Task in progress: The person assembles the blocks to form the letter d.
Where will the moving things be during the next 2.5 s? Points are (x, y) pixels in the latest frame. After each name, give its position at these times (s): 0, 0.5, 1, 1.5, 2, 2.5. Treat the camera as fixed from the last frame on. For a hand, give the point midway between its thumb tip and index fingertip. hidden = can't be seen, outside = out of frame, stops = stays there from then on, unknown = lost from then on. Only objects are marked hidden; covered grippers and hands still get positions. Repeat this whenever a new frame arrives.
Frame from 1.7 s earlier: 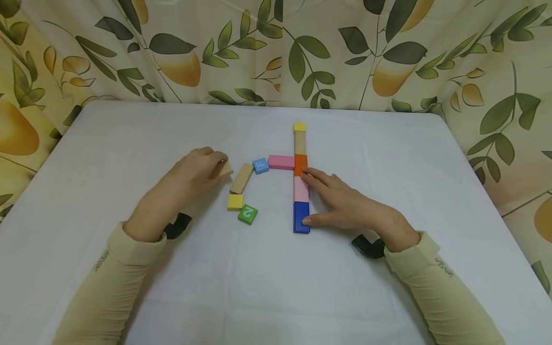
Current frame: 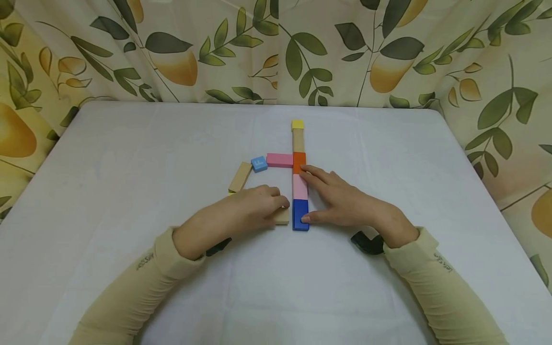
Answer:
left hand: (290, 217) (267, 220) (266, 219) (251, 195) (252, 198) (257, 197)

